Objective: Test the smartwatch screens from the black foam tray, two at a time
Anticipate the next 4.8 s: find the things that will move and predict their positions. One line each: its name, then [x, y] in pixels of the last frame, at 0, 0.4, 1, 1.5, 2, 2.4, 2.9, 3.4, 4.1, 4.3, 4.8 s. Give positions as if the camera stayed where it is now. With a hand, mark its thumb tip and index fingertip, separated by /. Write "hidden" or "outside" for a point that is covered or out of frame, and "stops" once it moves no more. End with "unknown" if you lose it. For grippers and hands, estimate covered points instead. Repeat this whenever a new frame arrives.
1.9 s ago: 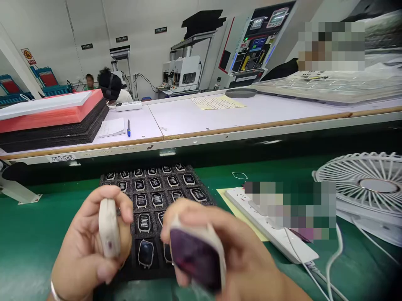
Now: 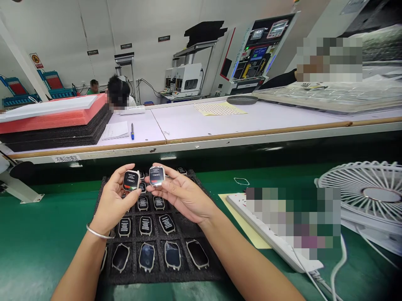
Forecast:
silver smartwatch body: [131, 180] [132, 180] [132, 181] [134, 181] [137, 180] [144, 183] [143, 183] [134, 152] [125, 77] [121, 76] [137, 139]
silver smartwatch body: [156, 176] [156, 176] [157, 175] [156, 175] [158, 180] [161, 181] [160, 180] [161, 150] [166, 60] [166, 56] [170, 131]
left hand: [142, 188]/[134, 166] [142, 188]/[135, 166] [143, 190]/[136, 167] [144, 190]/[137, 167] [144, 185]/[138, 167] [144, 186]/[143, 173] [143, 187]/[143, 172] [133, 152]/[131, 133] [136, 92]/[121, 44] [138, 91]/[120, 46] [151, 153]/[137, 117]
right hand: [160, 181]/[153, 166] [159, 181]/[152, 165] [160, 180]/[152, 163] [159, 183]/[153, 164] [157, 188]/[153, 170] [156, 185]/[155, 173] [155, 189]/[154, 173] [163, 136]/[153, 136] [171, 84]/[155, 33] [169, 81]/[154, 32] [173, 152]/[163, 112]

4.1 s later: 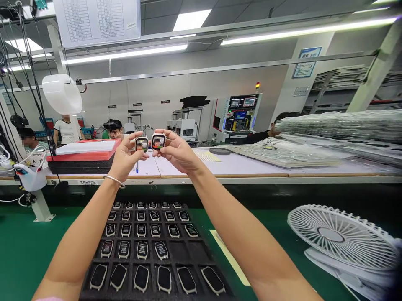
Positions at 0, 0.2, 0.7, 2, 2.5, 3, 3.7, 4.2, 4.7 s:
silver smartwatch body: [142, 145] [141, 144] [144, 170] [145, 190] hidden hidden [180, 246] [180, 249] [180, 252]
silver smartwatch body: [158, 142] [158, 142] [161, 169] [158, 187] [160, 193] [163, 200] [197, 234] [194, 241] [192, 249]
left hand: [146, 151]/[142, 133] [147, 151]/[142, 134] [151, 178]/[145, 160] [147, 192]/[146, 181] unknown
right hand: [159, 151]/[155, 133] [158, 151]/[154, 133] [162, 179]/[158, 159] [157, 191]/[155, 180] unknown

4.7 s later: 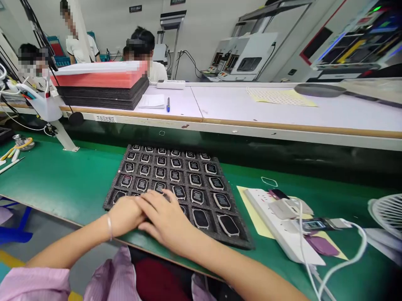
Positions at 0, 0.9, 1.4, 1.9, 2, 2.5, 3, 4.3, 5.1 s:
silver smartwatch body: [118, 197] [156, 147] [162, 144] stops
silver smartwatch body: hidden [175, 150] [186, 141] stops
right hand: [138, 225]/[136, 203] [178, 148]/[171, 146] [188, 145]/[183, 136] [190, 146]/[183, 134] [191, 145]/[183, 134] [193, 144]/[185, 134] stops

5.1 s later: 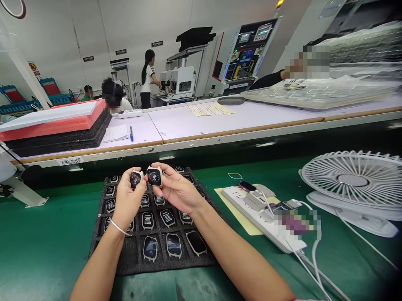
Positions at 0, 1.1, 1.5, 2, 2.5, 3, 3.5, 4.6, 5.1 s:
silver smartwatch body: [135, 179] [144, 178] [145, 178] [145, 177] [148, 179] [147, 179] [147, 179] hidden [124, 177]
silver smartwatch body: [154, 176] [160, 173] [160, 173] [160, 173] [163, 174] [164, 174] [163, 174] hidden [173, 167]

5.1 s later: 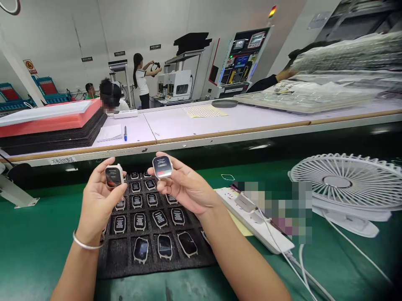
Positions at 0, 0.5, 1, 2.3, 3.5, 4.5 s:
silver smartwatch body: [114, 176] [127, 174] [131, 175] [131, 174] [132, 174] [136, 178]
silver smartwatch body: [163, 166] [149, 170] [154, 174] [151, 173] [152, 174] [153, 176]
left hand: [128, 181]/[114, 158] [138, 180]/[127, 162] [126, 168]/[128, 161] [135, 182]/[129, 162] [138, 183]/[131, 163] [135, 182]/[136, 167]
right hand: [169, 171]/[156, 155] [151, 176]/[146, 160] [156, 163]/[150, 164] [151, 182]/[146, 164] [150, 184]/[146, 164] [149, 185]/[147, 167]

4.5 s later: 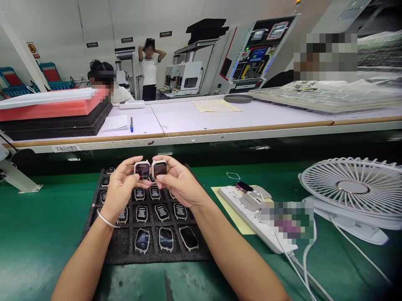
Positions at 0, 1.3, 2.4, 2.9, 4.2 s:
silver smartwatch body: [142, 170] [140, 71] [142, 172] [144, 172] [125, 161]
silver smartwatch body: [160, 169] [173, 68] [160, 171] [161, 172] [166, 164]
left hand: [140, 174]/[142, 158] [158, 84]/[140, 42] [148, 175]/[143, 159] [147, 176]/[145, 160] [130, 170]/[121, 148]
right hand: [156, 178]/[154, 159] [177, 84]/[165, 46] [160, 177]/[154, 162] [160, 178]/[156, 163] [167, 165]/[162, 154]

